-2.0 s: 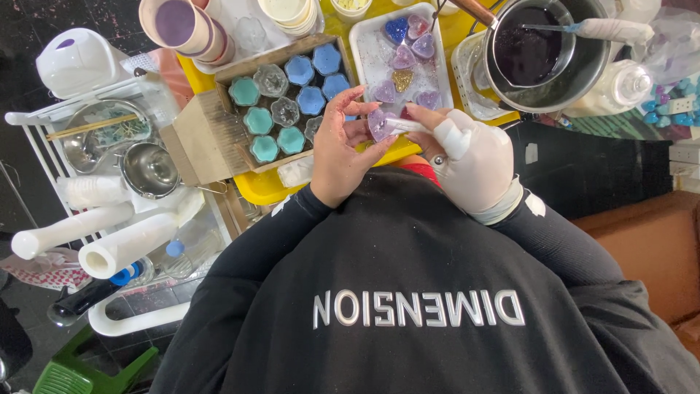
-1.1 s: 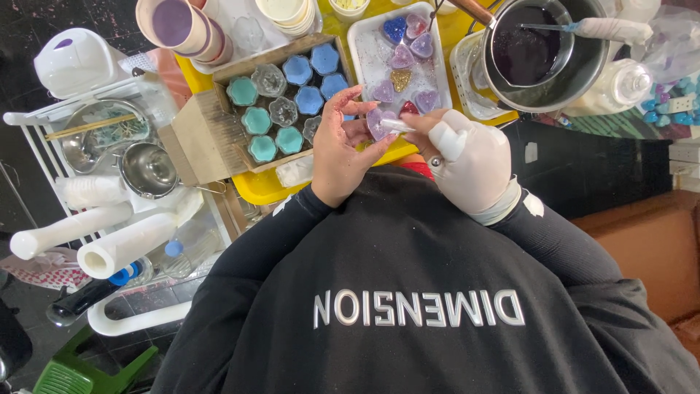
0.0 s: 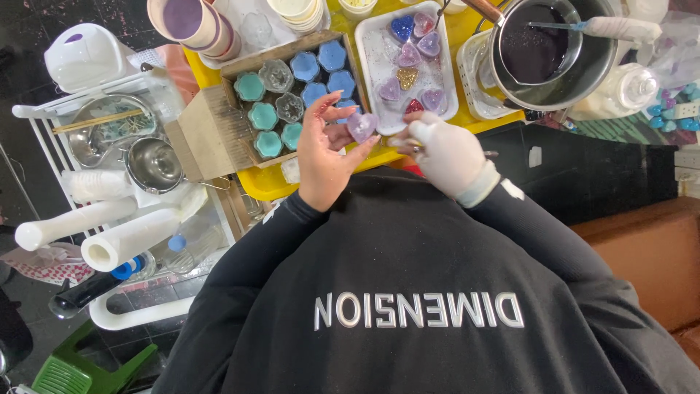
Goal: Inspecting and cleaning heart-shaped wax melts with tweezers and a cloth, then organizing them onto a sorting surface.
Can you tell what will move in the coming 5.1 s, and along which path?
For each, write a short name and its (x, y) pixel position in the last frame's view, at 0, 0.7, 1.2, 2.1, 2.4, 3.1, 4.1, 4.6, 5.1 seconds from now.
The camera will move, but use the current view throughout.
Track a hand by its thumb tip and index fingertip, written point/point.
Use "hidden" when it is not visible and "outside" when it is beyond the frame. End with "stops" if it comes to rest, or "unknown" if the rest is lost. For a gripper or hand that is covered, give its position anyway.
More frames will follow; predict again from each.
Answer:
lilac heart-shaped wax melt: (362, 127) (358, 136) (358, 130) (396, 131) (405, 131) (397, 128) (420, 136) (408, 127) (394, 118)
long thin metal stirring rod: hidden (451, 131) (454, 133) (509, 132) (500, 118) (452, 139) (501, 80) (489, 112) (449, 122)
left hand: (374, 142)/(336, 94) (375, 154)/(338, 106) (375, 147)/(336, 98) (411, 146)/(384, 102) (422, 147)/(388, 103) (418, 144)/(369, 116) (423, 155)/(405, 78) (384, 112)/(406, 100) (360, 81)/(411, 104)
right hand: (411, 144)/(403, 133) (392, 134)/(392, 127) (399, 125)/(390, 111) (576, 171)/(523, 134) (560, 166)/(501, 149) (499, 175)/(472, 172) (583, 145)/(530, 139) (582, 177)/(524, 169) (508, 175)/(476, 169)

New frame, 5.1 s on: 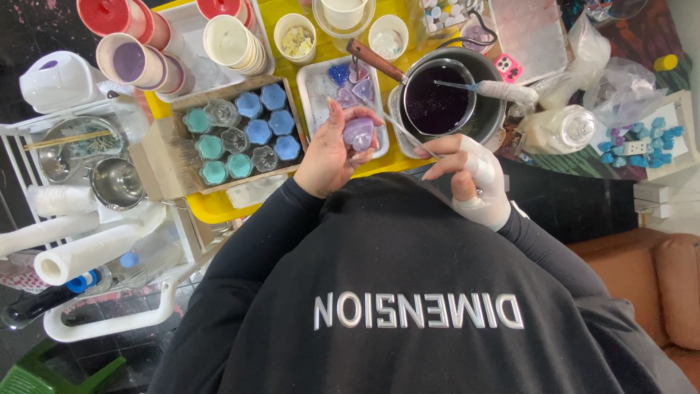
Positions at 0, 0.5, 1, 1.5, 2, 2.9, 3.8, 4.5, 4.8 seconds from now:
lilac heart-shaped wax melt: (359, 134) (359, 136) (360, 135) (360, 136) (361, 134) (369, 136) (346, 94) (352, 95) (352, 104)
long thin metal stirring rod: (407, 135) (400, 143) (410, 135) (393, 140) (407, 134) (401, 144) (372, 122) (394, 111) (432, 118)
left hand: (327, 100)/(373, 122) (332, 104)/(376, 126) (331, 102)/(375, 125) (333, 101)/(375, 124) (334, 98)/(375, 123) (358, 98)/(378, 131) (366, 102)/(351, 81) (345, 88)/(328, 63) (335, 86)/(356, 89)
right hand: (458, 177)/(432, 176) (434, 173)/(419, 176) (437, 168)/(419, 167) (417, 172)/(408, 170) (425, 167)/(411, 164) (410, 179)/(404, 169) (379, 166)/(374, 153) (396, 152)/(393, 140) (439, 137)/(425, 134)

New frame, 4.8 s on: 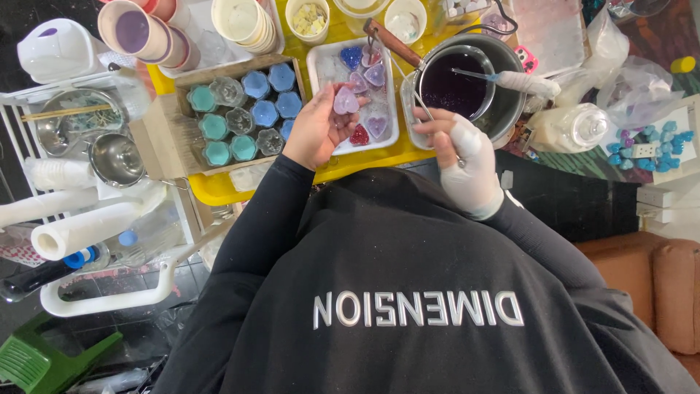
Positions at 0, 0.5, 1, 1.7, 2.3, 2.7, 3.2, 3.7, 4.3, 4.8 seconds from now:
lilac heart-shaped wax melt: (346, 102) (339, 93) (340, 96) hidden hidden hidden hidden hidden (389, 71) (389, 71)
blue glitter heart-shaped wax melt: (351, 57) (351, 57) (351, 57) (351, 57) (351, 57) (351, 57) (312, 84) (302, 88) (433, 155) (472, 163)
long thin metal stirring rod: (427, 114) (440, 122) (442, 127) (431, 131) (420, 130) (420, 133) (415, 134) (412, 137) (460, 124) (500, 83)
left hand: (327, 84)/(349, 86) (321, 86)/(336, 80) (344, 115)/(338, 82) (322, 99)/(296, 59) (314, 104)/(301, 78) (319, 104)/(297, 81) (319, 104)/(291, 73) (317, 102)/(296, 78) (378, 144)/(358, 87) (457, 185)/(449, 129)
right hand: (435, 133)/(420, 130) (466, 173)/(446, 161) (471, 176)/(450, 166) (468, 177)/(445, 170) (461, 172)/(439, 167) (460, 172)/(438, 169) (457, 174)/(435, 172) (450, 177)/(431, 174) (469, 192)/(464, 162) (461, 153)/(499, 132)

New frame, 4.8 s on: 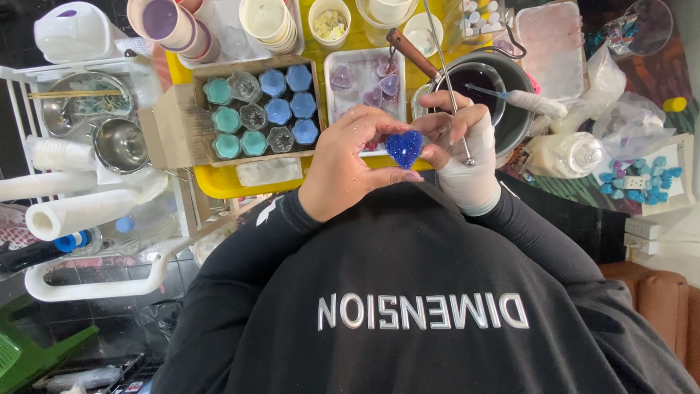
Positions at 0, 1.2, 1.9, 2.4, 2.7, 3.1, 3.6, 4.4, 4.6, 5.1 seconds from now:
blue glitter heart-shaped wax melt: (404, 148) (402, 140) (406, 147) (407, 152) (403, 152) (414, 156) (373, 113) (326, 82) (326, 84) (374, 52)
long thin metal stirring rod: (448, 85) (464, 88) (464, 88) (495, 86) (495, 88) (483, 94) (515, 79) (475, 78) (470, 72) (457, 100)
left hand: (417, 181)/(405, 130) (414, 164)/(390, 138) (409, 168)/(388, 137) (414, 175)/(388, 142) (412, 173)/(386, 140) (424, 187)/(396, 151) (383, 135)/(357, 106) (333, 100)/(314, 85) (332, 99)/(313, 83) (315, 124)/(303, 110)
right hand: (420, 152)/(454, 130) (421, 158)/(458, 133) (411, 175)/(454, 138) (449, 137)/(478, 126) (442, 168)/(479, 135) (422, 166)/(465, 139) (470, 166)/(502, 124) (549, 149)/(505, 135) (581, 117)/(517, 126) (559, 103)/(497, 131)

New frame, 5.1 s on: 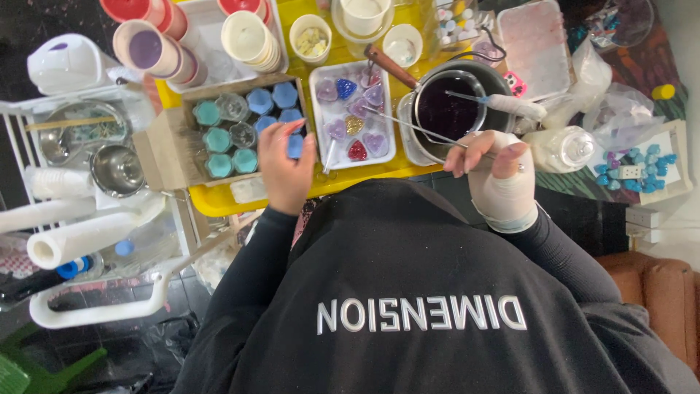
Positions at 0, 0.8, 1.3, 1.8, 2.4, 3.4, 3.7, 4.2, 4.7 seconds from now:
long thin metal stirring rod: (437, 136) (385, 159) (385, 158) (411, 170) (453, 157) (462, 19) (450, 40) (438, 45) (432, 34)
white paper towel: (248, 192) (283, 173) (255, 172) (321, 180) (339, 147) (325, 165) stops
left hand: (309, 138)/(299, 124) (291, 168)/(280, 166) (260, 175)/(252, 171) (327, 155)/(343, 132) (333, 139)/(337, 131) (316, 162)/(316, 153) (314, 162)/(315, 154) (322, 166)/(321, 160) (323, 161)/(325, 151)
right hand: (523, 152)/(471, 168) (476, 157)/(435, 173) (477, 156)/(436, 171) (538, 145)/(483, 190) (591, 166)/(523, 191) outside outside/(464, 6) outside/(446, 5) outside/(460, 1)

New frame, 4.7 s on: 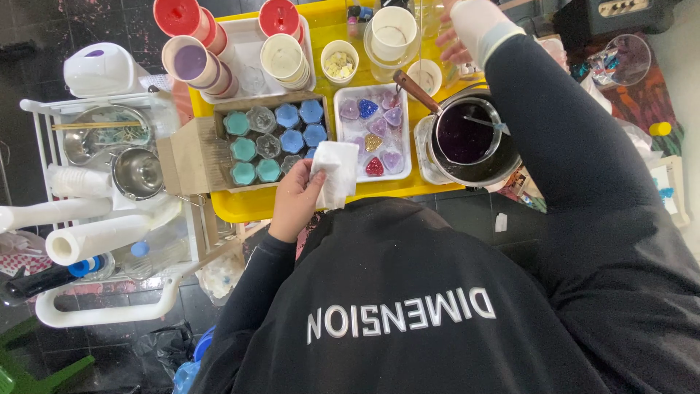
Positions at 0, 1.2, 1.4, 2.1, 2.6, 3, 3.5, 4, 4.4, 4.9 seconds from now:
long thin metal stirring rod: (422, 49) (365, 74) stops
white paper towel: (334, 172) (367, 165) (379, 159) (356, 143) (343, 152) (328, 150) (320, 165) (308, 180) (326, 156) (314, 178)
left hand: (323, 172)/(324, 163) (343, 164)/(350, 149) (336, 151)/(357, 142) (268, 132)/(335, 129) (265, 137)/(318, 135) (273, 145)/(334, 146) (281, 152)/(334, 150) (315, 166)/(338, 165) (331, 184)/(327, 156) (323, 161)/(332, 128)
right hand: outside/(447, 18) (386, 165)/(371, 154) (387, 162)/(383, 147) (364, 170)/(346, 129) (354, 177)/(334, 138) (329, 189)/(306, 158) (328, 197)/(295, 181) (334, 203)/(300, 190) (354, 176)/(329, 139) (334, 213)/(302, 205)

